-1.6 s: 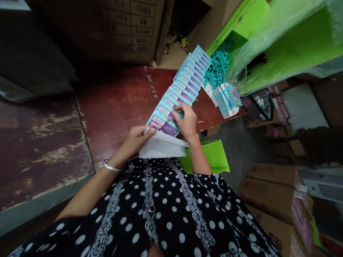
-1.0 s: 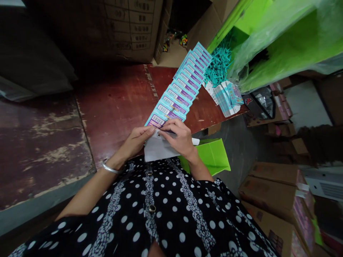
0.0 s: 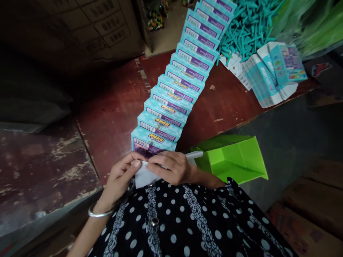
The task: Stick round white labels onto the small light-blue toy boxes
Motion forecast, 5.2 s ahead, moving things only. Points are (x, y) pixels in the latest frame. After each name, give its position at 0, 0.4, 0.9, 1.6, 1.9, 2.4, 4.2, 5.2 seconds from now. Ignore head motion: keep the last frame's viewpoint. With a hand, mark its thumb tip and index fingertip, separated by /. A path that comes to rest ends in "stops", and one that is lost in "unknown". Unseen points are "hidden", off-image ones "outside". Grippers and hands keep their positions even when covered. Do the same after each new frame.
white label backing sheet: (147, 176) (147, 182) (164, 171) (150, 177) (135, 185) (135, 187) (86, 210) (81, 180)
left hand: (140, 163)/(144, 162) (142, 163)/(140, 165) (148, 159)/(146, 160) (132, 162)/(138, 162) (122, 165)/(135, 160) (124, 163)/(135, 162) outside (34, 185)/(20, 171)
right hand: (148, 165)/(147, 166) (148, 175)/(148, 175) (174, 119)/(176, 124) (168, 112)/(169, 109) (128, 161)/(133, 158) (124, 170)/(129, 168) (85, 235)/(97, 173) (126, 185)/(135, 157)

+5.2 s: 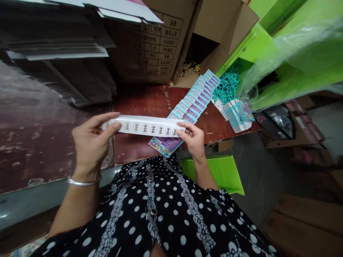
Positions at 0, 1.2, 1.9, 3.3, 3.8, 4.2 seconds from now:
white label backing sheet: (147, 127) (145, 135) (153, 135) (154, 129) (164, 119) (169, 115)
left hand: (122, 122)/(116, 113) (112, 123)/(108, 125) (160, 129)/(152, 130) (165, 124)/(156, 126) (172, 114)/(165, 114) (178, 111)/(172, 111)
right hand: (176, 132)/(176, 124) (175, 122)/(175, 125) (169, 127)/(169, 130) (200, 102)/(200, 105) (193, 103)/(194, 104) (192, 103)/(190, 112)

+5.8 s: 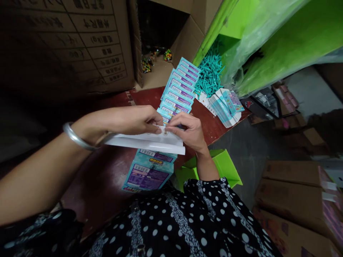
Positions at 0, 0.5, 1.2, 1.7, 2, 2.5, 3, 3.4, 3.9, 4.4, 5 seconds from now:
white label backing sheet: (147, 141) (150, 139) (156, 131) (156, 132) (158, 131) (159, 127) (158, 126) (159, 124) (162, 121) (165, 111) (154, 82)
left hand: (160, 131)/(153, 135) (159, 130)/(154, 132) (161, 121)/(153, 124) (161, 122)/(155, 124) (162, 122)/(155, 125) (162, 120)/(157, 121) (165, 118)/(162, 119) (163, 117)/(166, 121) (166, 111)/(172, 101) (161, 100)/(158, 103) (141, 79)/(141, 79)
right hand: (164, 128)/(167, 132) (178, 100)/(180, 102) (172, 121)/(176, 124) (169, 121)/(169, 125) (185, 91)/(187, 94) (184, 96)/(184, 88) (168, 110)/(167, 114) (192, 83)/(190, 88) (173, 105)/(174, 107) (175, 99)/(172, 102) (198, 75)/(198, 79)

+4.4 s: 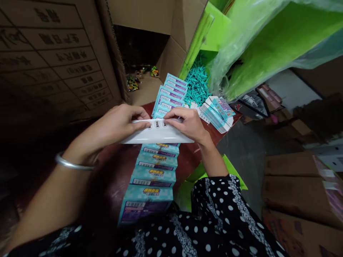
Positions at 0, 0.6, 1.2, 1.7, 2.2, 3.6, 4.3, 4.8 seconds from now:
white label backing sheet: (156, 133) (142, 104) (135, 99) (141, 106) (135, 109) (126, 94) (132, 96) (130, 105)
left hand: (150, 124)/(148, 125) (127, 104)/(127, 102) (119, 99)/(118, 97) (130, 104)/(132, 103) (120, 100)/(121, 100) (106, 87)/(106, 92) (109, 90)/(112, 92) (116, 95)/(118, 95)
right hand: (165, 119)/(163, 122) (186, 94)/(186, 96) (173, 102)/(177, 103) (156, 99)/(155, 93) (146, 99)/(149, 100) (172, 96)/(176, 97) (172, 80)/(171, 81) (128, 94)/(130, 96)

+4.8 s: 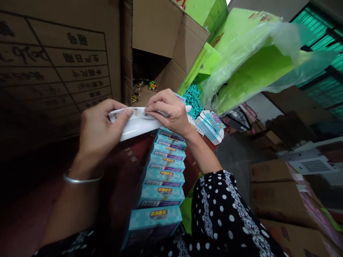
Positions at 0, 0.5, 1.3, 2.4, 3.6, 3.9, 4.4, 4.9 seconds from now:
white label backing sheet: (142, 121) (131, 103) (143, 111) (122, 93) (138, 117) (136, 115) (127, 89) (128, 91)
left hand: (130, 112)/(129, 111) (107, 101)/(105, 101) (123, 107)/(124, 106) (92, 97)/(93, 94) (127, 110)/(123, 96) (120, 106)/(117, 95) (94, 103)/(77, 76) (95, 101)/(78, 77)
right hand: (145, 112)/(143, 113) (174, 103)/(180, 105) (174, 91)/(170, 92) (178, 98)/(180, 100) (124, 109)/(126, 102) (140, 108)/(136, 105) (180, 96)/(183, 99) (176, 98)/(178, 98)

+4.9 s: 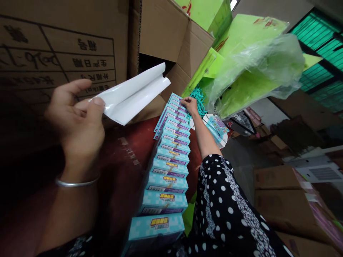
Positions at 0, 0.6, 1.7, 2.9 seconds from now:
white label backing sheet: (133, 94) (144, 114) (135, 124) (107, 97)
left hand: (100, 105)/(85, 81) (133, 113)/(118, 83) (118, 104)/(125, 112) (53, 91)/(54, 93)
right hand: (179, 101)/(182, 101) (135, 113)/(134, 92) (125, 112)/(126, 112) (180, 96)/(184, 96)

